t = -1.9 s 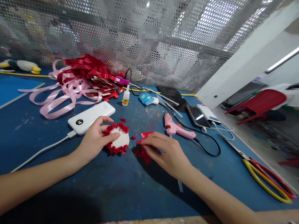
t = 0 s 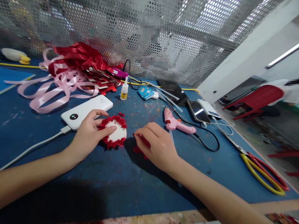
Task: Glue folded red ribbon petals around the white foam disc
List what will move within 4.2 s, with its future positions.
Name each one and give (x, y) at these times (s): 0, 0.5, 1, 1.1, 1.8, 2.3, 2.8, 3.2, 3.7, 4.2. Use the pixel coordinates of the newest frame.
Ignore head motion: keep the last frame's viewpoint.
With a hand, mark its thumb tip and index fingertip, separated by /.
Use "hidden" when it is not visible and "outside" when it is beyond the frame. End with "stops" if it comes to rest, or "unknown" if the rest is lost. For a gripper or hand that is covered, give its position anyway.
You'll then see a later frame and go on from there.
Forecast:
white foam disc with red petals: (114, 132) (117, 138) (118, 139) (117, 136) (111, 128) (116, 135) (116, 137) (115, 135) stops
folded red ribbon petal: (134, 134) hidden hidden hidden hidden (129, 137) (129, 135) (129, 136) stops
left hand: (118, 127)/(107, 115) (122, 134)/(111, 119) (122, 137)/(112, 120) (120, 131)/(109, 117) (115, 123)/(105, 112) (119, 130)/(108, 116) (120, 131)/(110, 117) (118, 129)/(108, 116) stops
right hand: (136, 134)/(135, 136) (131, 136)/(132, 138) (134, 135)/(133, 137) (137, 133)/(136, 135) (128, 138)/(128, 140) (132, 136)/(130, 137) (133, 136)/(130, 135) (136, 135)/(134, 135) (127, 138)/(129, 139) (130, 139)/(133, 136)

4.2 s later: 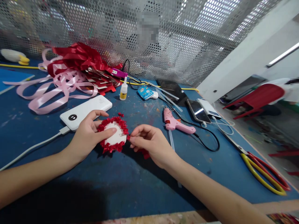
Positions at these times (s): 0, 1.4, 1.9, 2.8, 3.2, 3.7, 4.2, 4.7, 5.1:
white foam disc with red petals: (114, 134) (118, 148) (117, 149) (116, 142) (121, 159) (123, 172) (118, 147) stops
folded red ribbon petal: hidden hidden hidden (124, 121) (124, 121) (126, 121) (141, 133) (136, 149) hidden
left hand: (117, 128)/(107, 116) (122, 142)/(117, 129) (122, 143)/(117, 130) (121, 136)/(113, 123) (123, 152)/(120, 139) (125, 168)/(127, 149) (122, 139)/(113, 126) stops
right hand: (128, 140)/(132, 136) (142, 114)/(141, 118) (127, 114)/(126, 116) (130, 143)/(128, 145) (134, 119)/(133, 119) (130, 119)/(125, 120) (144, 137)/(141, 137) (139, 154)/(134, 155) (139, 156)/(133, 156)

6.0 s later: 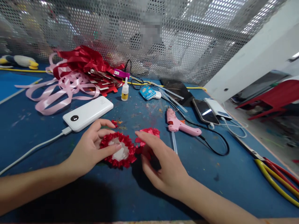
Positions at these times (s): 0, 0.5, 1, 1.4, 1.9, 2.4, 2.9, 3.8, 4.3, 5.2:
white foam disc with red petals: (118, 150) (117, 150) (116, 145) (114, 144) (116, 151) (120, 157) (124, 160) (123, 168) (103, 119) (128, 137)
left hand: (122, 144)/(112, 128) (121, 143)/(111, 128) (119, 139)/(111, 126) (116, 137)/(111, 125) (115, 143)/(113, 126) (117, 148)/(114, 132) (123, 149)/(120, 134) (121, 154)/(119, 138) (103, 117)/(100, 108) (109, 117)/(121, 115)
right hand: (146, 155)/(136, 137) (142, 154)/(135, 149) (190, 113)/(192, 126) (199, 104)/(205, 112) (158, 139)/(156, 141) (132, 171)/(146, 179) (134, 176)/(149, 186) (131, 194)/(151, 199) (186, 118)/(192, 137) (260, 111)/(268, 123)

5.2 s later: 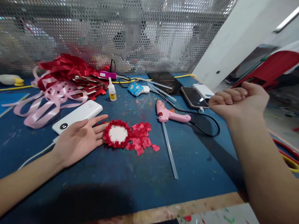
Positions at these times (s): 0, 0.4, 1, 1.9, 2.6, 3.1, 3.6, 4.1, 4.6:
white foam disc with red petals: (117, 134) (118, 136) (116, 157) (107, 136) (106, 134) (105, 135) (106, 136) (107, 136) (105, 133)
left hand: (92, 118)/(108, 115) (105, 130)/(111, 119) (112, 152)/(114, 137) (105, 133)/(98, 122) (104, 133)/(96, 123) (103, 136)/(95, 123) (103, 137)/(96, 124) (103, 137)/(97, 124) (103, 133)/(94, 124)
right hand: (238, 87)/(245, 96) (213, 85)/(219, 95) (124, 119)/(121, 119) (131, 126)/(125, 130) (115, 138)/(112, 142) (111, 139)/(112, 146) (113, 139)/(115, 148) (111, 141)/(114, 150) (123, 121)/(134, 116)

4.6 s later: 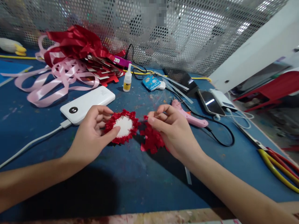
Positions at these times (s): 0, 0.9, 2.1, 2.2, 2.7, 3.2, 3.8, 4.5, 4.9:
white foam disc with red petals: (122, 127) (122, 128) (137, 123) (136, 120) (116, 124) (117, 128) (115, 125) stops
pile of red ribbon squares: (152, 138) (152, 138) (152, 138) (152, 138) (152, 138) (152, 138) (152, 138) (152, 138) (162, 132)
left hand: (120, 126)/(112, 114) (121, 127)/(116, 120) (129, 133)/(127, 123) (127, 127)/(126, 119) (104, 110)/(102, 105) (120, 132)/(126, 136) (129, 170)/(142, 172) (137, 138)/(140, 134) (172, 148)/(175, 131)
right hand: (149, 117)/(160, 114) (158, 113)/(164, 110) (155, 122)/(156, 124) (156, 120)/(155, 121) (166, 106)/(165, 114) (167, 106)/(166, 110) (155, 119)/(142, 114) (199, 126)/(192, 117) (198, 124)/(191, 114)

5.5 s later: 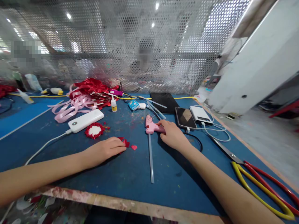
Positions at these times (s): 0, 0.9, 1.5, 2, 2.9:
pink hot glue gun: (153, 127) (153, 127) (153, 127) (164, 116) (165, 122)
pile of red ribbon squares: (123, 142) (122, 127) (129, 138) stops
left hand: (118, 149)/(129, 150) (133, 107)/(130, 122) (126, 128)/(130, 127) (133, 133)/(133, 130) (137, 129)/(135, 129)
right hand: (165, 134)/(158, 126) (166, 134)/(157, 127) (165, 133)/(159, 124) (163, 123)/(161, 116) (157, 126)/(155, 125)

